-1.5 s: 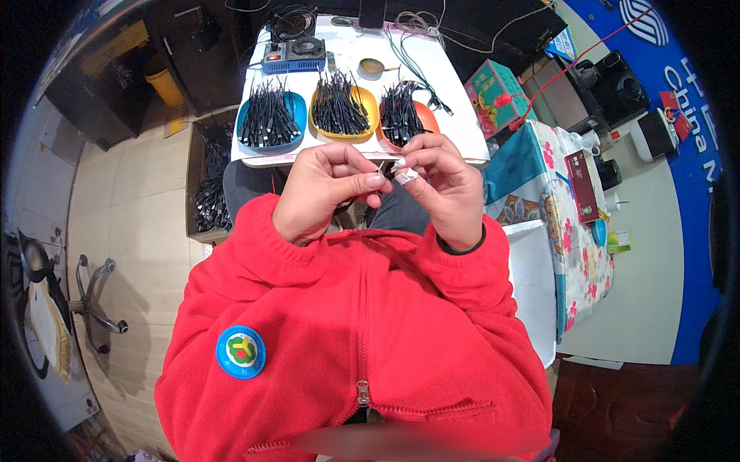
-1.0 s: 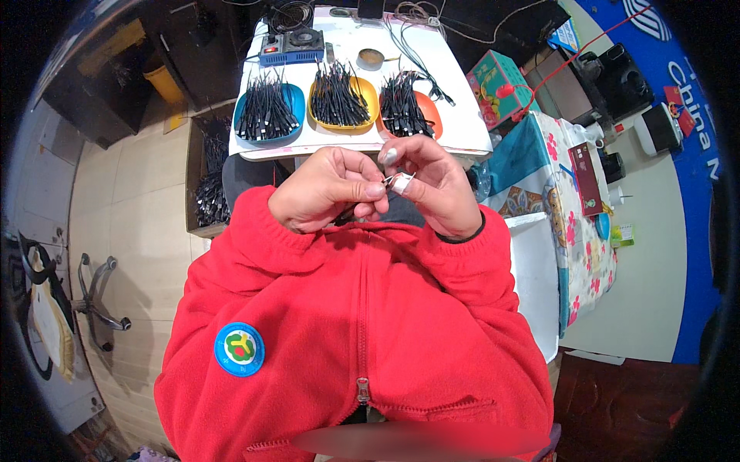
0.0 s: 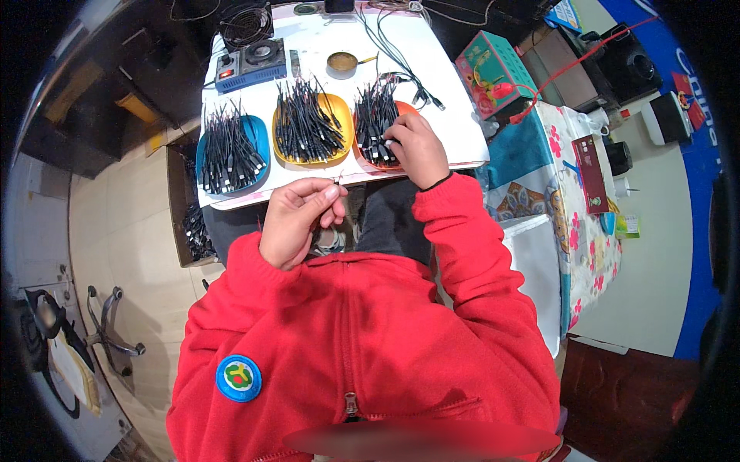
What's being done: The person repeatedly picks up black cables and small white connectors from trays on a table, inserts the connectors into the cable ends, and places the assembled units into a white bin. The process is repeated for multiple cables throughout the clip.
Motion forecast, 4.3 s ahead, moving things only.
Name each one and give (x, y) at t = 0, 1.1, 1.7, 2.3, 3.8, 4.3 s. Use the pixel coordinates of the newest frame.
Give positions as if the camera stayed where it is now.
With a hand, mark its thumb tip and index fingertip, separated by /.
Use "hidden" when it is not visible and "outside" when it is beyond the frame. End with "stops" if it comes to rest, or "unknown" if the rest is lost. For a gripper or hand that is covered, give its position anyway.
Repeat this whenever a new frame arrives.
black cable bundle with stripped wire ends: (336, 186) (354, 220) (361, 234) (372, 249) (323, 172) (387, 82)
long black USB cable: hidden hidden hidden hidden (446, 80) (358, 206)
left hand: (334, 190)/(343, 190) (348, 228)/(360, 217) (351, 241)/(362, 233) (359, 254)/(372, 254) (322, 173)/(335, 175) (391, 66)/(404, 72)
right hand: (397, 142)/(390, 135) (369, 224)/(367, 213) (385, 239)/(384, 219) (393, 241)/(382, 227) (439, 60)/(447, 61) (367, 249)/(375, 244)

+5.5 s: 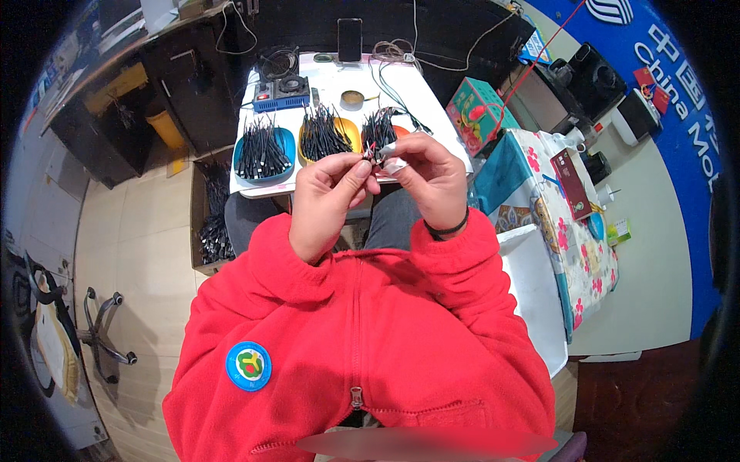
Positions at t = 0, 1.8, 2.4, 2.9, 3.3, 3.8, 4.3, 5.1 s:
black cable bundle with stripped wire ends: (372, 163) (376, 188) (382, 202) (384, 211) (385, 211) (373, 206) (378, 218) (384, 221)
left hand: (365, 166)/(378, 164) (368, 191)/(375, 182) (376, 206)/(388, 215) (380, 217)/(392, 220) (381, 215)/(390, 218) (376, 209)/(379, 210) (371, 222)/(375, 228) (367, 236)/(374, 222)
right hand: (391, 166)/(391, 151) (393, 184)/(390, 175) (397, 201)/(395, 180) (394, 202)/(390, 193) (391, 198)/(385, 179) (376, 199)/(397, 204) (425, 190)/(421, 190) (393, 224)/(392, 224)

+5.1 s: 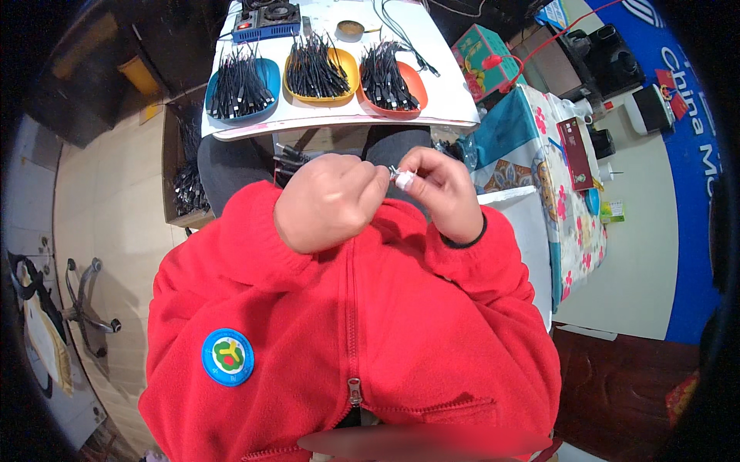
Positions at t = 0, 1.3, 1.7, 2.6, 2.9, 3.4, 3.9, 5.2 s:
black cable bundle with stripped wire ends: (390, 173) (382, 185) (380, 197) (370, 187) (372, 191) (375, 192) stops
left hand: (368, 191)/(378, 175) (372, 188)/(377, 183) (372, 199)/(379, 199) (357, 183)/(370, 179) (360, 185)/(370, 185) (363, 185)/(369, 189) (367, 193)/(373, 199) (365, 190)/(373, 193)
right hand: (400, 178)/(397, 178) (411, 191)/(407, 172) (402, 194)/(401, 187) (408, 178)/(412, 172) (394, 192)/(398, 178) (381, 201)/(393, 180) (393, 205)/(401, 189) (399, 190)/(404, 181)

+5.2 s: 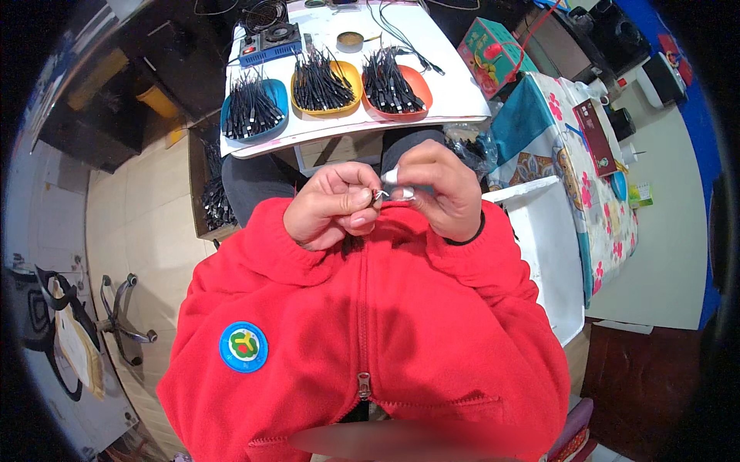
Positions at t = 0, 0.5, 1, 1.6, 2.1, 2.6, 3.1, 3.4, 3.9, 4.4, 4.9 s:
black cable bundle with stripped wire ends: (377, 196) (376, 195) (373, 169) (351, 113) (352, 29) (345, 48) (349, 47) (325, 30) (265, 39) stops
left hand: (363, 192)/(373, 194) (364, 198)/(378, 192) (362, 170)/(371, 163) (342, 115)/(349, 110) (353, 31)/(354, 29) (343, 43)/(346, 44) (347, 44)/(349, 45) (323, 32)/(323, 29) (263, 41)/(264, 37) stops
right hand: (399, 189)/(399, 180) (387, 197)/(389, 184) (386, 169)/(383, 153) (364, 117)/(365, 92) (337, 173)/(329, 175) (343, 176)/(334, 175) (344, 174)/(335, 173) (343, 173)/(336, 175) (338, 181)/(333, 182) stops

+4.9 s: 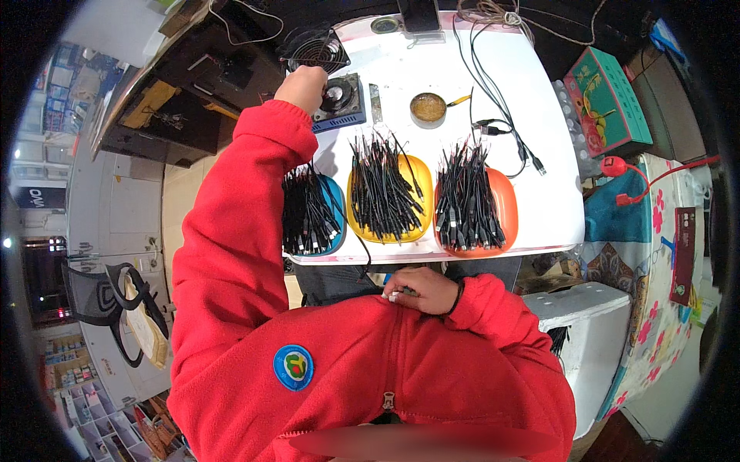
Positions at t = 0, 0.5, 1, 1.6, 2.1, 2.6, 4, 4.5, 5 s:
black cable bundle with stripped wire ends: (325, 90) (323, 91) (379, 233) (629, 427) (557, 330) hidden hidden hidden hidden
black cable bundle with stripped wire ends: hidden hidden hidden hidden hidden hidden (363, 262) (373, 274) (377, 274)
left hand: (317, 89)/(318, 88) (322, 88)/(322, 84) (368, 241)/(371, 221) (415, 296)/(428, 271) (348, 273)/(354, 265) (316, 172)/(305, 175) (347, 255)/(365, 249) (363, 273)/(380, 276) (370, 278)/(386, 277)
right hand: (393, 298)/(389, 295) (395, 300)/(391, 293) (403, 300)/(403, 259) (602, 429)/(603, 419) (551, 339)/(554, 341) (506, 290)/(511, 286) (378, 289)/(378, 286) (398, 275)/(396, 253) (403, 283)/(405, 276)

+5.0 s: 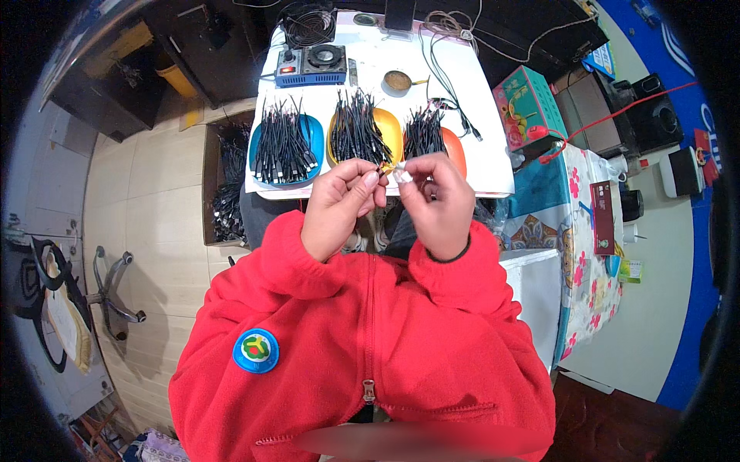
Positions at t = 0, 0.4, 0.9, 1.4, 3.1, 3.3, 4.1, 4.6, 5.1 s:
black cable bundle with stripped wire ends: (380, 172) (385, 183) (393, 190) (382, 181) (408, 183) (408, 183) (410, 197) (394, 181) (420, 153)
left hand: (375, 175)/(386, 176) (379, 185)/(390, 191) (384, 195)/(398, 199) (378, 187)/(386, 182) (401, 180)/(411, 189) (401, 183)/(411, 189) (403, 203)/(413, 205) (391, 186)/(399, 190) (419, 141)/(429, 146)
right hand: (404, 179)/(408, 169) (406, 183)/(405, 171) (407, 184)/(402, 174) (414, 173)/(407, 167) (425, 187)/(426, 169) (425, 185)/(429, 174) (422, 188)/(414, 179) (466, 119)/(470, 116) (462, 189)/(467, 182)

